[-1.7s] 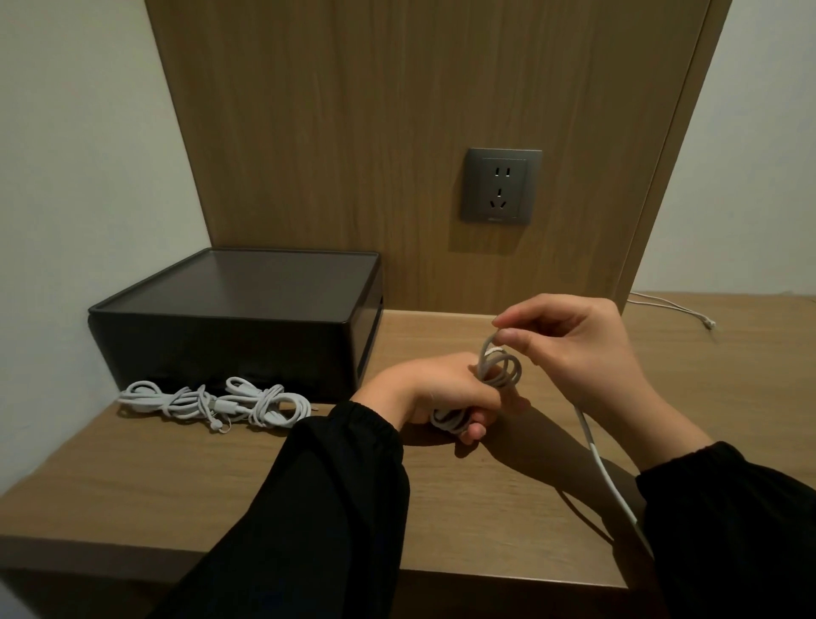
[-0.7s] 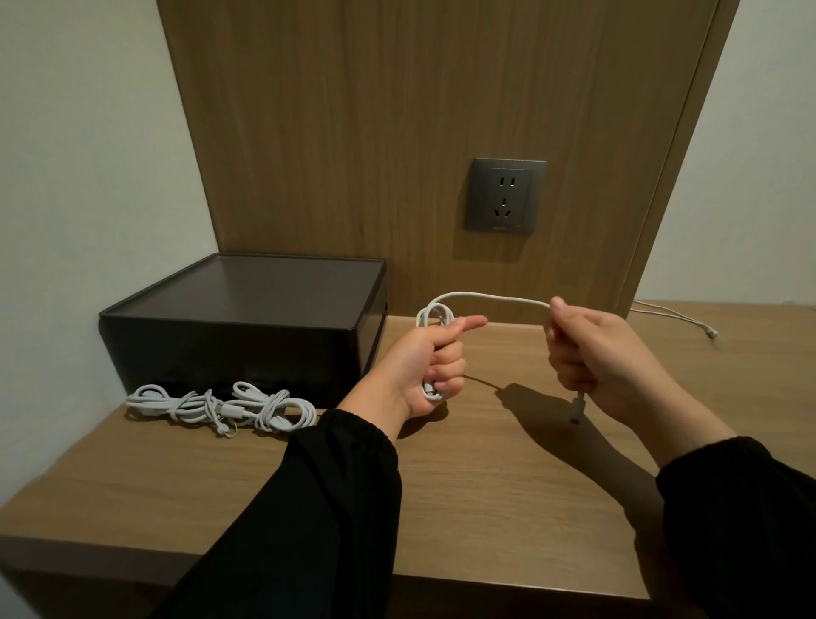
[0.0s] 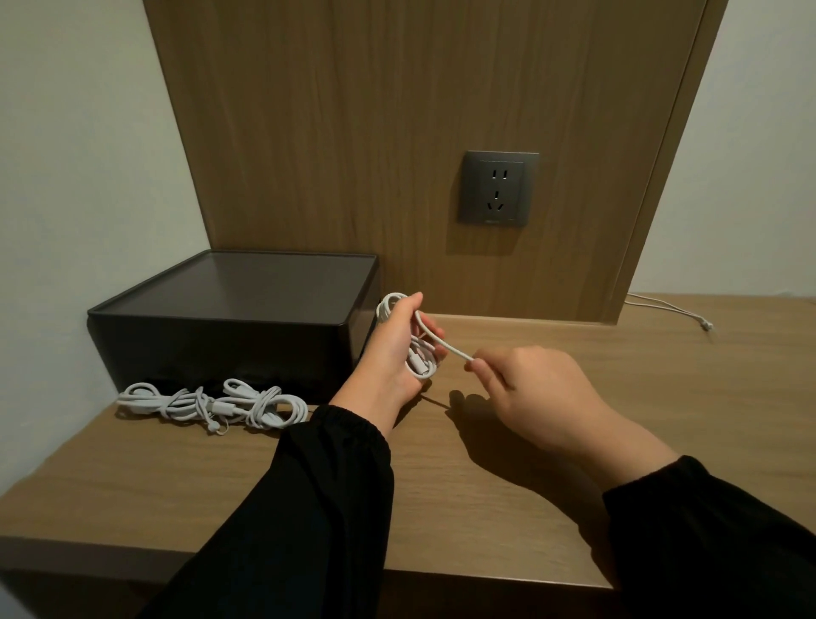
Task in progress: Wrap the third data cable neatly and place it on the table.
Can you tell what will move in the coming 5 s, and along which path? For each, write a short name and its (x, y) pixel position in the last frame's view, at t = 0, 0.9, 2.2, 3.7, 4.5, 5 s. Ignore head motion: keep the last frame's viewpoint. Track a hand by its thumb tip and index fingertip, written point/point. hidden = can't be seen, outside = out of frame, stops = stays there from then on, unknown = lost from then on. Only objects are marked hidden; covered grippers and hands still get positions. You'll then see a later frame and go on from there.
white data cable: (413, 337) (392, 318) (496, 365) (497, 335) (468, 334) (433, 320)
thin white cable tie: (669, 308) (669, 308) (669, 308) (609, 318) (483, 349) (502, 339)
left hand: (425, 298)/(429, 319) (407, 295)/(424, 315) (518, 360)/(524, 387) (514, 348)/(513, 361) (480, 351)/(478, 364) (439, 303)/(449, 346)
right hand: (465, 358)/(470, 371) (488, 366)/(481, 365) (518, 324)/(506, 326) (610, 314)/(598, 320) (517, 358)/(500, 355) (561, 346)/(551, 346)

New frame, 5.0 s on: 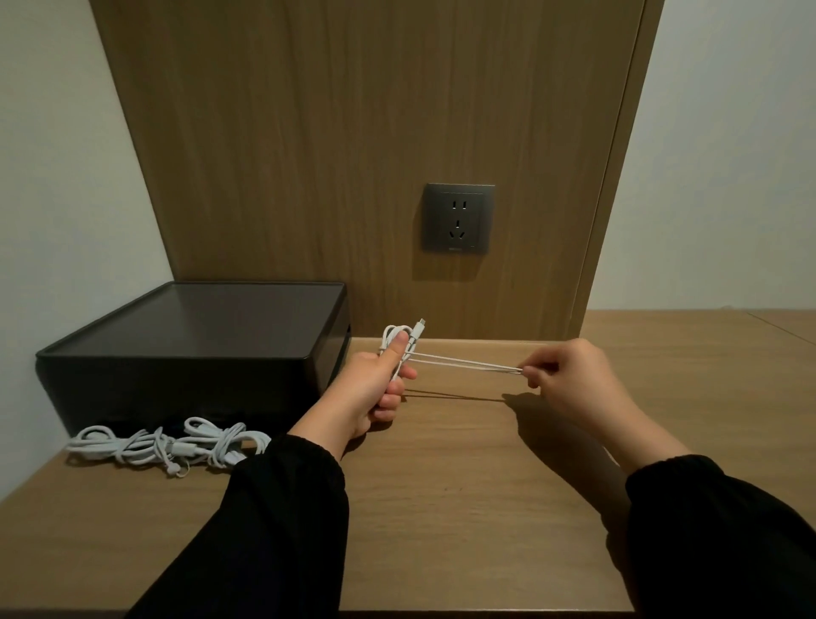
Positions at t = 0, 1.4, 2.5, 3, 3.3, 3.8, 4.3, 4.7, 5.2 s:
white data cable: (399, 347) (370, 339) (378, 336) (394, 334) (394, 333) (400, 331) (409, 331) (420, 337) (430, 342)
thin white cable tie: (465, 364) (446, 382) (447, 362) (455, 366) (453, 371) (452, 365) (456, 369) (460, 371) (467, 378)
left hand: (404, 330)/(416, 372) (354, 322)/(392, 344) (363, 317)/(401, 341) (378, 317)/(416, 342) (378, 314)/(417, 340) (385, 311)/(423, 338) (394, 312)/(432, 340) (404, 317)/(440, 349) (417, 322)/(450, 355)
right hand: (522, 368)/(513, 368) (503, 411)/(513, 424) (505, 371)/(523, 394) (518, 396)/(496, 394) (509, 387)/(484, 387) (499, 381)/(485, 398) (507, 392)/(487, 403) (498, 384)/(495, 400) (501, 392)/(495, 406)

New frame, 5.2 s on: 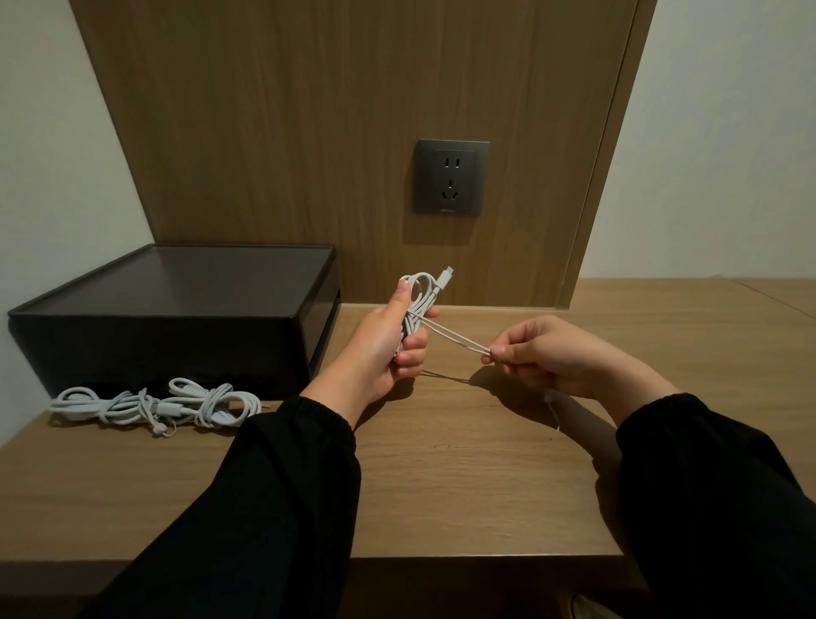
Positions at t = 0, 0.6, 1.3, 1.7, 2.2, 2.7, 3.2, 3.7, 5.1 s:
white data cable: (420, 304) (436, 313) (434, 305) (446, 313) (447, 310) (450, 307) (448, 308) (454, 327) (467, 333)
thin white cable tie: (456, 337) (468, 342) (461, 351) (461, 348) (466, 364) (464, 365) (458, 352) (454, 348) (515, 380)
left hand: (406, 283)/(440, 317) (425, 291)/(454, 328) (434, 297)/(437, 318) (444, 302)/(451, 326) (445, 298)/(448, 328) (452, 301)/(452, 327) (449, 300)/(451, 323) (448, 308)/(456, 333) (457, 337)/(459, 339)
right hand: (491, 354)/(484, 368) (485, 352)/(478, 366) (469, 352)/(460, 367) (456, 348)/(450, 357) (468, 361)/(449, 367) (466, 367)/(449, 376) (456, 348)/(465, 369) (460, 352)/(452, 361) (482, 311)/(497, 332)

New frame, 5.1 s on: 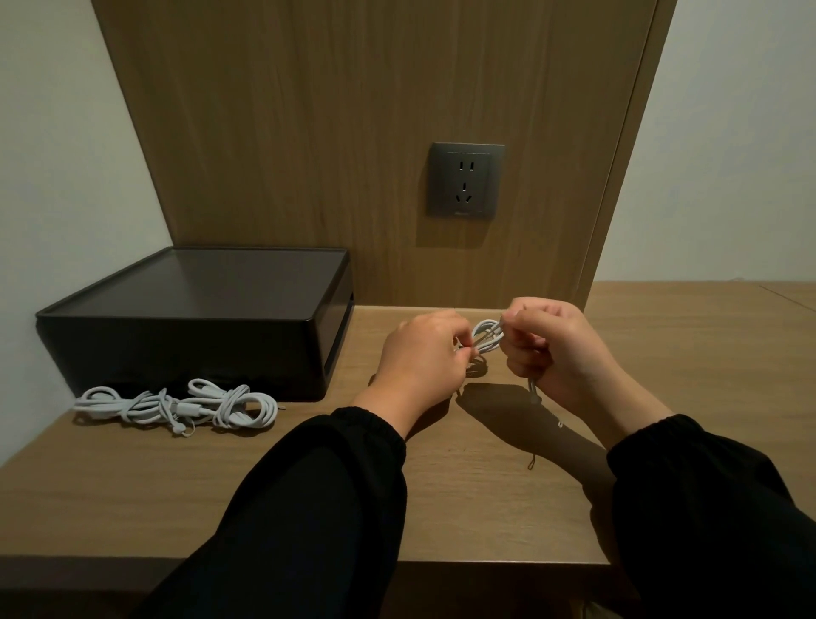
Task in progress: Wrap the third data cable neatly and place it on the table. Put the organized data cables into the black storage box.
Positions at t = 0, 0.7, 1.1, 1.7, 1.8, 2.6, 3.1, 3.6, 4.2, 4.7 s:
white data cable: (482, 337) (449, 314) (469, 366) (463, 330) (464, 354) (350, 430) (346, 431) (346, 431) (346, 431) (335, 385)
thin white cable tie: (532, 385) (470, 333) (487, 346) (463, 330) (464, 354) (349, 429) (348, 431) (348, 431) (348, 431) (341, 388)
black storage box drawer: (335, 311) (335, 311) (335, 311) (335, 311) (335, 311) (335, 311) (332, 323) (377, 326) (399, 335) (388, 340)
left hand: (472, 341)/(473, 343) (434, 313)/(452, 317) (464, 348)/(475, 356) (442, 327)/(460, 334) (442, 341)/(459, 351) (299, 365)/(289, 299) (292, 363)/(290, 299) (283, 357)/(288, 303) (289, 356)/(287, 303) (236, 359)/(231, 302)
right hand: (498, 315)/(513, 337) (482, 348)/(496, 369) (495, 317)/(494, 344) (490, 355)/(475, 357) (492, 364)/(471, 359) (374, 387)/(368, 395) (321, 295)/(334, 322) (404, 305)/(415, 316) (450, 302)/(459, 272) (361, 380)/(341, 348)

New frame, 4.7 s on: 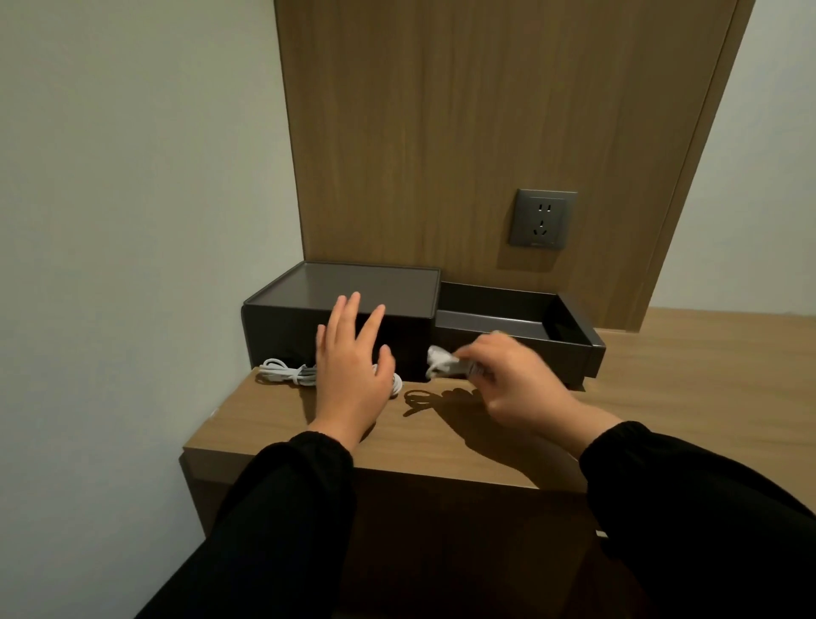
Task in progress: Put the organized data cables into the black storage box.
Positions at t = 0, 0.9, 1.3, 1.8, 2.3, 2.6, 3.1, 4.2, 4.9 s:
white data cable: (453, 365) (442, 306) (443, 313) stops
white data cable: (395, 383) (395, 383) (372, 380) (474, 278) (459, 317) stops
white data cable: (287, 373) (287, 373) (287, 373) (287, 373) (287, 373) (310, 376) (408, 390) (489, 321) (493, 323)
left hand: (379, 343)/(376, 302) (336, 344)/(315, 299) (341, 344)/(316, 299) (342, 343)/(316, 298) (332, 341)/(312, 298) (289, 369)/(283, 348) (395, 384)/(401, 357) (409, 346)/(402, 292) (410, 348)/(401, 294)
right hand: (471, 363)/(456, 339) (442, 284)/(440, 276) (364, 381)/(366, 359) (477, 299)/(487, 291) (462, 311)/(473, 331) (447, 311)/(449, 290) (417, 392)/(410, 375) (502, 299)/(500, 309) (537, 290)/(543, 294)

